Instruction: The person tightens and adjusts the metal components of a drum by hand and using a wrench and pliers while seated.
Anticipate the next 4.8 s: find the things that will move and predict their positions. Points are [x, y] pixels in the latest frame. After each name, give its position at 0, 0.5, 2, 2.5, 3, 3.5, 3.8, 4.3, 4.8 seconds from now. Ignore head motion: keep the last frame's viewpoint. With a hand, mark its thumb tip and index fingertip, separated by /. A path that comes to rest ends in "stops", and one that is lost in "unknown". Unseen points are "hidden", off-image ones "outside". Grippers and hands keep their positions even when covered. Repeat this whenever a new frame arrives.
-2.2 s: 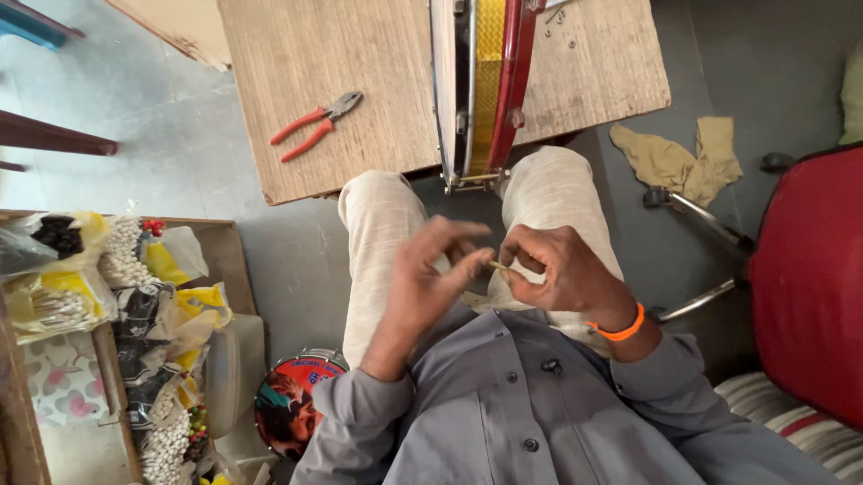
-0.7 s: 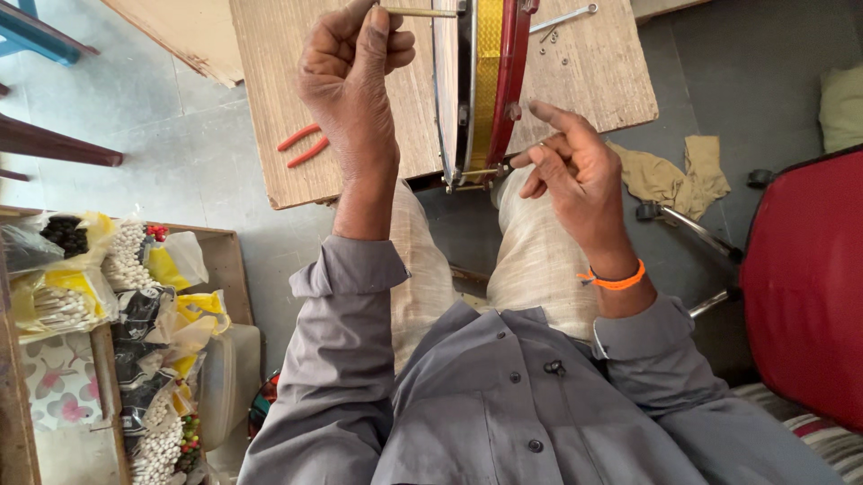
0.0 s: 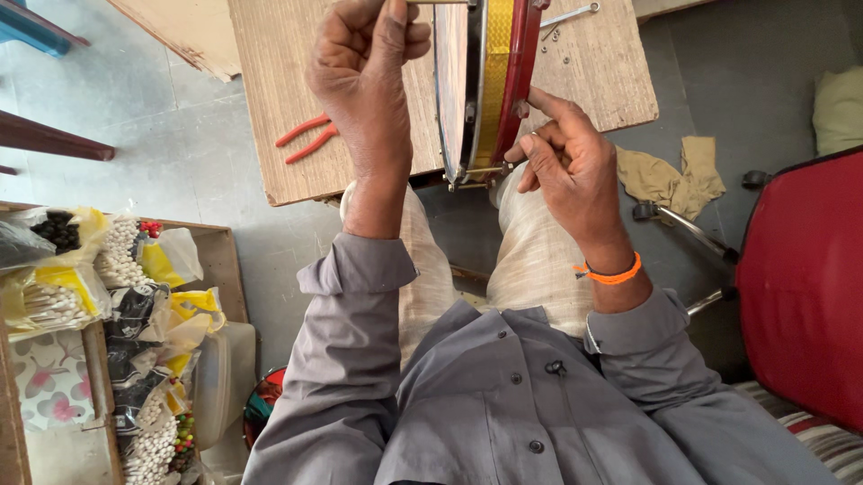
red and gold drum: [483, 84] [485, 84] [482, 85] [477, 90] [476, 91] [462, 84] [476, 86] [456, 78] [488, 99]
long brass bolt: [438, 3] [490, 12] [492, 4] [489, 8] [485, 11] [476, 10] [495, 15] [482, 25] [523, 5]
left hand: [394, 9]/[395, 3] [445, 3]/[443, 9] [442, 9]/[442, 27] [438, 19]/[440, 13] [445, 26]/[438, 11] [456, 72]/[415, 17] [477, 91]/[438, 38] [449, 119]/[407, 79] [408, 161]/[392, 141]
right hand: [526, 135]/[528, 90] [519, 135]/[519, 98] [519, 136]/[515, 94] [515, 125]/[504, 93] [517, 113]/[505, 92] [577, 107]/[563, 95] [592, 124]/[586, 124] unknown

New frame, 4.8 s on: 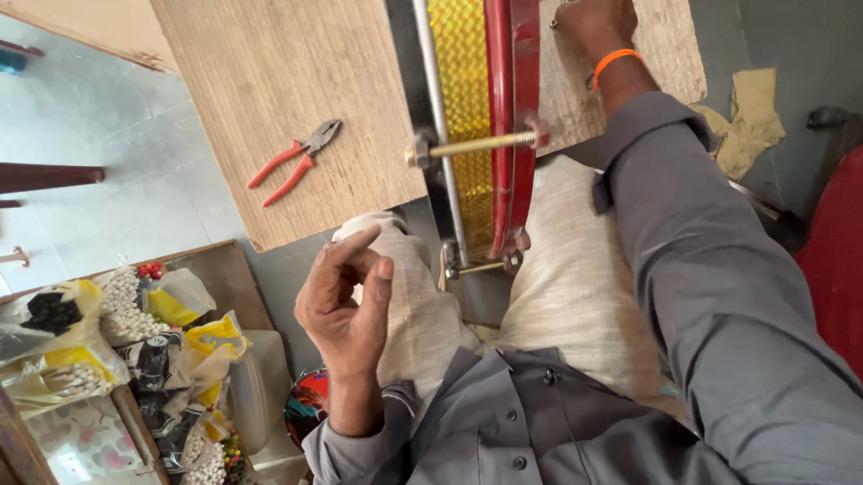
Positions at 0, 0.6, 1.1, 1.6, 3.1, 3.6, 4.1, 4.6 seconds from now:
red and gold drum: [469, 121] [469, 121] [469, 121] [469, 121] [476, 133] [472, 136] stops
long brass bolt: hidden [650, 91] [535, 345] [431, 296] [501, 289] [500, 290] [507, 298] [509, 301]
left hand: [389, 257]/[367, 230] [403, 308]/[399, 289] [506, 341]/[499, 321] [385, 245]/[379, 225] [436, 222]/[436, 214] [432, 218]/[433, 229] [436, 225]/[436, 238] [437, 229]/[435, 237]

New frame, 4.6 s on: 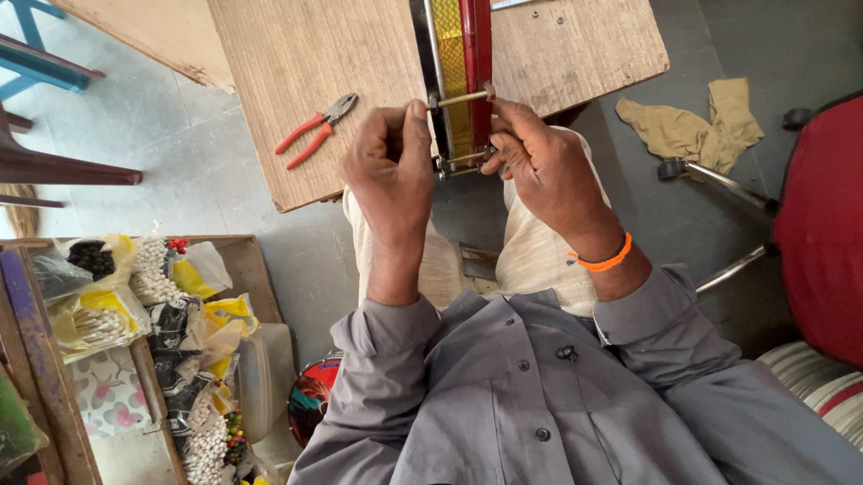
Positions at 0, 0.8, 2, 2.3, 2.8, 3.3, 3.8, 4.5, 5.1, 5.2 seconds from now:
red and gold drum: [456, 78] [452, 79] [411, 90] [417, 84] [420, 85] [425, 86] stops
long brass bolt: hidden hidden [407, 72] [411, 48] [422, 41] [427, 39] stops
long brass bolt: [460, 98] [458, 98] [438, 157] stops
small metal nut: hidden hidden hidden [512, 69] [464, 37] [465, 42] stops
left hand: [419, 108]/[419, 122] [421, 114]/[419, 104] [389, 91]/[366, 72] [396, 71]/[367, 40] [400, 68]/[369, 37] stops
right hand: [494, 134]/[486, 95] [493, 133]/[484, 94] [537, 83]/[529, 77] [514, 69]/[513, 57] [474, 45]/[471, 27] [463, 51]/[474, 32] [458, 53]/[470, 37] [469, 47]/[469, 30] stops

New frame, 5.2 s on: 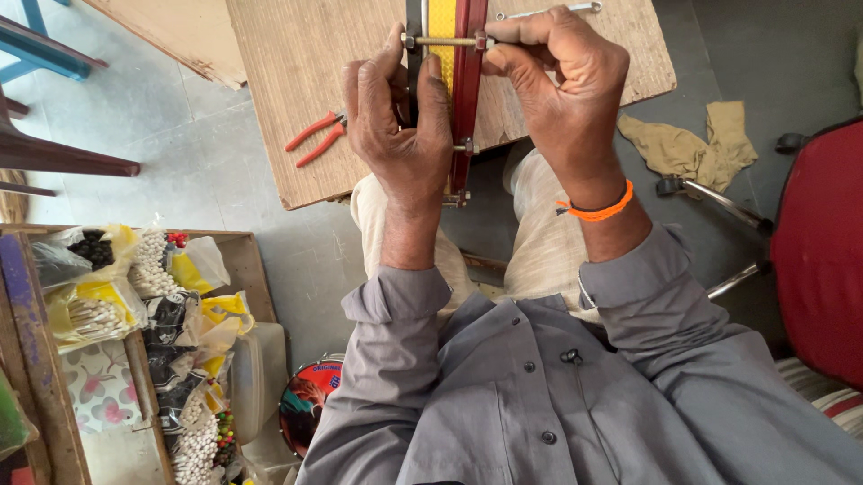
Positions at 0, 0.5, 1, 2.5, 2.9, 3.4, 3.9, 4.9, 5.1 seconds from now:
red and gold drum: [446, 88] [445, 89] [445, 87] [445, 88] [454, 88] [436, 83] [440, 64] [427, 15] [436, 37]
long brass bolt: [446, 42] [445, 43] [446, 43] [445, 47] [455, 48] [436, 51] [441, 53] [427, 64] [438, 52]
silver ring wrench: [577, 8] [577, 8] [577, 8] [577, 8] [577, 8] [577, 8] [577, 8] outside outside
left hand: [428, 62]/[399, 31] [425, 65]/[398, 31] [426, 64]/[399, 30] [428, 66]/[402, 33] [439, 67]/[411, 36] [423, 70]/[393, 43] [424, 72]/[392, 40] [414, 75]/[370, 48] [421, 76]/[389, 43]
right hand: [487, 45]/[494, 32] [484, 60]/[497, 36] [486, 48]/[503, 25] [480, 53]/[504, 55] [540, 26]/[507, 48] [470, 59]/[493, 43] [586, 12]/[583, 7] unknown

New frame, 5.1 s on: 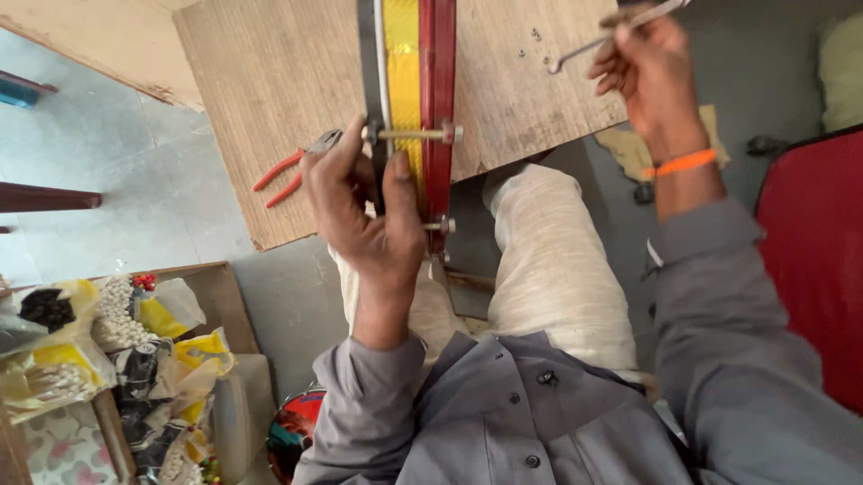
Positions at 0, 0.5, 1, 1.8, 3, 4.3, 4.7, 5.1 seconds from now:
red and gold drum: [409, 119] [423, 169] [423, 175] [424, 165] [433, 136] [434, 138] [429, 143] [429, 154]
long brass bolt: [411, 133] [419, 140] [422, 136] [429, 132] [448, 139] [436, 149] [433, 139] [435, 149]
small metal nut: [458, 133] [458, 133] [458, 133] [473, 139] [542, 112] [516, 107] [511, 104] [476, 159]
silver ring wrench: [618, 35] outside hidden [397, 230] hidden [326, 249] [441, 261] [522, 297]
left hand: [395, 157]/[357, 128] [402, 164]/[364, 135] [407, 161]/[370, 132] [417, 153]/[375, 125] [427, 162]/[385, 125] [415, 170]/[379, 136] [415, 162]/[376, 130] [418, 168]/[381, 138]
right hand: [623, 30]/[608, 28] [609, 171]/[591, 134] [599, 134]/[579, 141] [546, 93]/[530, 81] [501, 33]/[493, 23] [517, 6]/[494, 6] [487, 282]/[493, 278] [590, 340]/[597, 322]

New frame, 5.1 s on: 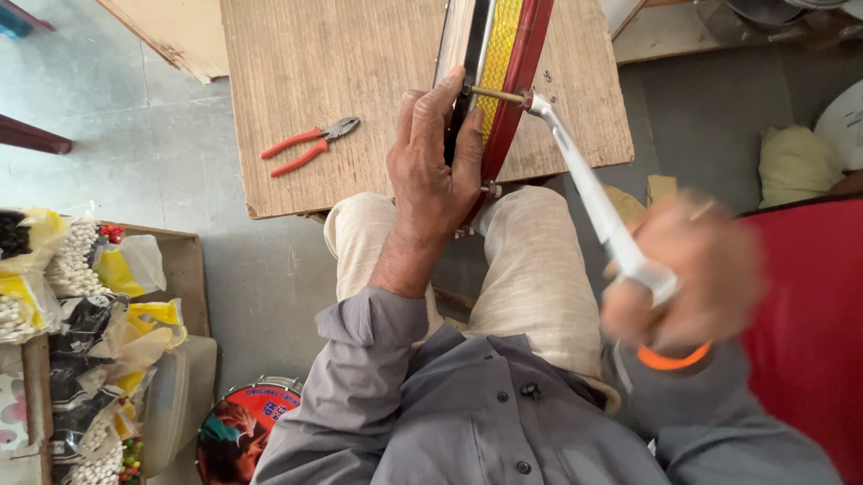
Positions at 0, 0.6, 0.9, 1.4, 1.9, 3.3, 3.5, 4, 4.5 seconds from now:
red and gold drum: [491, 97] [505, 95] [497, 91] [486, 95] [494, 88] [495, 103] [492, 102] [481, 114] [482, 108]
small metal nut: [537, 104] [541, 118] [537, 100] [530, 104] [520, 112] [562, 110] [556, 105] [537, 94] [522, 88]
silver ring wrench: [591, 191] [552, 85] [517, 157] [608, 160] [543, 48] [535, 159] [531, 157] [523, 150] [514, 146]
red-handled pliers: [314, 143] [314, 143] [314, 143] [314, 143] [314, 143] [324, 146] [323, 159] [313, 193] [460, 232]
left hand: [474, 112]/[455, 71] [475, 114]/[458, 68] [472, 104]/[454, 62] [467, 114]/[450, 74] [464, 113]/[448, 69] [317, 171]/[312, 156] [316, 170]/[309, 167] [329, 249]/[345, 180] [451, 297]/[479, 223]
right hand: [628, 250]/[628, 244] [554, 39]/[537, 45] [503, 191]/[488, 214] [647, 204]/[678, 175] outside [516, 195]/[493, 201] [514, 195]/[492, 203] [510, 190]/[482, 188] [510, 185]/[479, 186]

